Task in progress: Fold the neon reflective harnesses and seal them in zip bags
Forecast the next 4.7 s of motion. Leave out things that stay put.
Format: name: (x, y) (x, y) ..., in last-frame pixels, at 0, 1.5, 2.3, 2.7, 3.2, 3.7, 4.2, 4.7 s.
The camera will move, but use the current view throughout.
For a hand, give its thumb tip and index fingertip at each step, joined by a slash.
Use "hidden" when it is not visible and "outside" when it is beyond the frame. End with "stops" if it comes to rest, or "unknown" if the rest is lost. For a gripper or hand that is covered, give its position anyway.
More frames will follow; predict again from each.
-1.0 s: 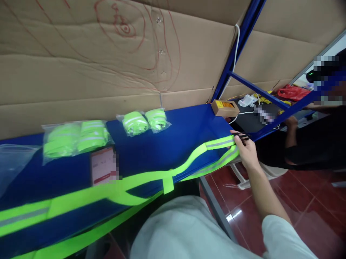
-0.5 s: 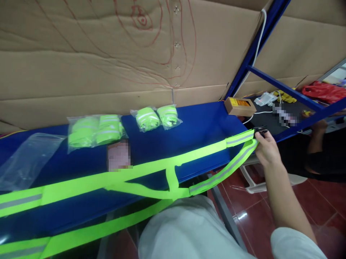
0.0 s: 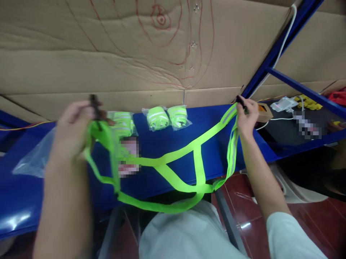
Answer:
neon reflective harness with black buckle: (165, 167) (180, 162) (176, 167) (176, 167) (182, 160) (177, 146) (176, 156) (189, 136)
left hand: (116, 106)/(113, 106) (177, 139)/(180, 138) (182, 151)/(187, 145) (172, 164)/(174, 165) (166, 159)/(171, 158) (169, 131)/(168, 128) (164, 135)/(177, 115) (211, 149)/(214, 139)
right hand: (238, 104)/(240, 98) (188, 140)/(173, 139) (185, 148)/(187, 145) (192, 145)/(199, 149) (197, 140)/(201, 144) unknown

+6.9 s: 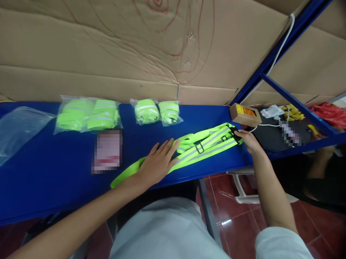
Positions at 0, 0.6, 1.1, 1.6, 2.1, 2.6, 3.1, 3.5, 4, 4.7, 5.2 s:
neon reflective harness with black buckle: (181, 154) (178, 153) (177, 155) (174, 156) (170, 160) (171, 159) (176, 156) (177, 154) (177, 153) (177, 150) (176, 150)
left hand: (177, 158)/(180, 141) (170, 150)/(179, 142) (165, 160)/(172, 150) (223, 146)/(218, 133) (219, 146)/(213, 133) (218, 147)/(213, 134) (213, 143)/(206, 131) (213, 144)/(205, 128) (213, 143)/(207, 130) (211, 141)/(203, 130) (205, 141)/(204, 131)
right hand: (233, 132)/(236, 133) (232, 132)/(234, 135) (232, 131)/(232, 133) (232, 131)/(233, 131) (222, 136)/(220, 131) (220, 132)/(224, 131) (214, 137)/(211, 129) (217, 135)/(217, 124) (212, 132)/(215, 130) (213, 126)/(216, 126) (207, 134)/(206, 131)

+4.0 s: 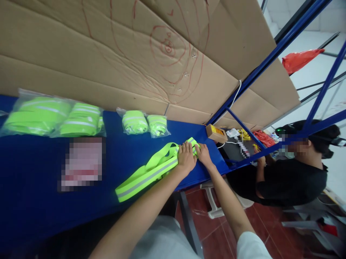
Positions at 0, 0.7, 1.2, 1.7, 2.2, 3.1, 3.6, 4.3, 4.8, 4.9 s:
neon reflective harness with black buckle: (159, 165) (160, 163) (160, 161) (159, 161) (163, 155) (173, 153) (163, 157) (168, 158) (173, 152) (173, 154)
left hand: (195, 155)/(190, 143) (193, 153)/(187, 143) (188, 152)/(187, 144) (190, 157)/(181, 145) (190, 159)/(181, 146) (181, 159)/(183, 150) (180, 160)/(179, 153) (175, 164)/(174, 156) (178, 165)/(177, 155) (177, 169)/(176, 158)
right hand: (193, 146)/(195, 143) (195, 140)/(197, 141) (190, 146)/(189, 144) (188, 150)/(186, 147) (186, 150)/(190, 145) (193, 144)/(197, 143) (180, 151)/(178, 148) (178, 153)/(182, 148) (177, 151)/(175, 149) (176, 154)/(172, 153)

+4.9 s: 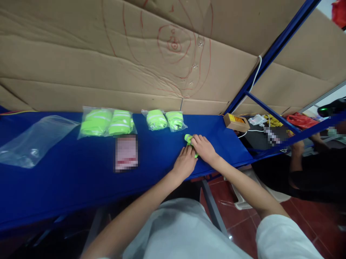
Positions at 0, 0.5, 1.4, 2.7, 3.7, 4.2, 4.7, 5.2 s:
neon reflective harness with black buckle: (192, 145) (199, 151) (194, 156) (201, 158) (195, 150) (182, 139) (182, 134) (176, 153)
clear plastic zip bag: (37, 140) (37, 140) (37, 140) (37, 140) (37, 140) (37, 140) (45, 130) (144, 162)
left hand: (197, 158)/(195, 148) (194, 164)/(193, 155) (200, 179)/(199, 163) (202, 164)/(200, 165) (192, 155)/(193, 143) (147, 135)/(139, 113) (69, 142)/(25, 117) (148, 173)/(148, 152)
right hand: (194, 144)/(191, 144) (194, 145)/(195, 141) (193, 154)/(188, 150) (202, 169)/(199, 153) (194, 157)/(192, 144) (182, 142)/(181, 133) (182, 138)/(182, 131) (181, 159)/(173, 146)

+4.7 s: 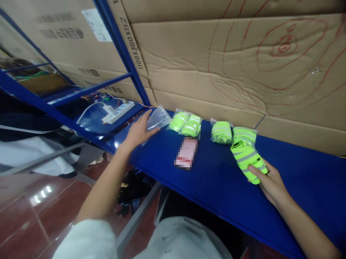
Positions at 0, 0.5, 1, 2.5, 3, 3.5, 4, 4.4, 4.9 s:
neon reflective harness with black buckle: (249, 161) (232, 182) (227, 193) (181, 253) (183, 214) (184, 206) (173, 204) (174, 203) (174, 197)
clear plastic zip bag: (156, 121) (196, 174) (199, 186) (192, 242) (187, 212) (190, 202) (179, 203) (179, 201) (179, 197)
left hand: (162, 130)/(153, 111) (195, 184)/(203, 165) (215, 206)/(220, 178) (196, 241)/(205, 209) (181, 206)/(187, 203) (171, 194)/(181, 194) (173, 188)/(176, 193) (171, 186)/(174, 190) (168, 183)/(171, 183)
right hand: (247, 166)/(248, 156) (235, 193)/(231, 170) (226, 204)/(226, 178) outside/(198, 252) (213, 218)/(215, 213) (211, 211)/(209, 207) (196, 223)/(193, 219) (200, 211)/(200, 202) (204, 205)/(203, 206)

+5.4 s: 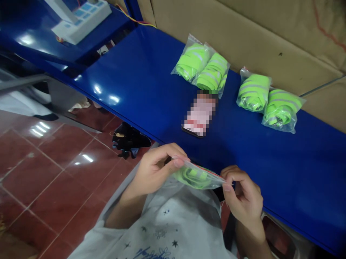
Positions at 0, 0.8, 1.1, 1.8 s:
neon reflective harness with black buckle: (195, 177) (197, 179) (201, 181) (211, 185)
clear plastic zip bag: (198, 176) (201, 177) (201, 177) (211, 183)
left hand: (184, 161)/(186, 162) (194, 167)/(197, 168) (205, 174)/(202, 171) (210, 179)/(219, 182)
right hand: (222, 183)/(223, 186) (212, 183)/(212, 178) (215, 179)/(215, 179) (216, 184)/(217, 184)

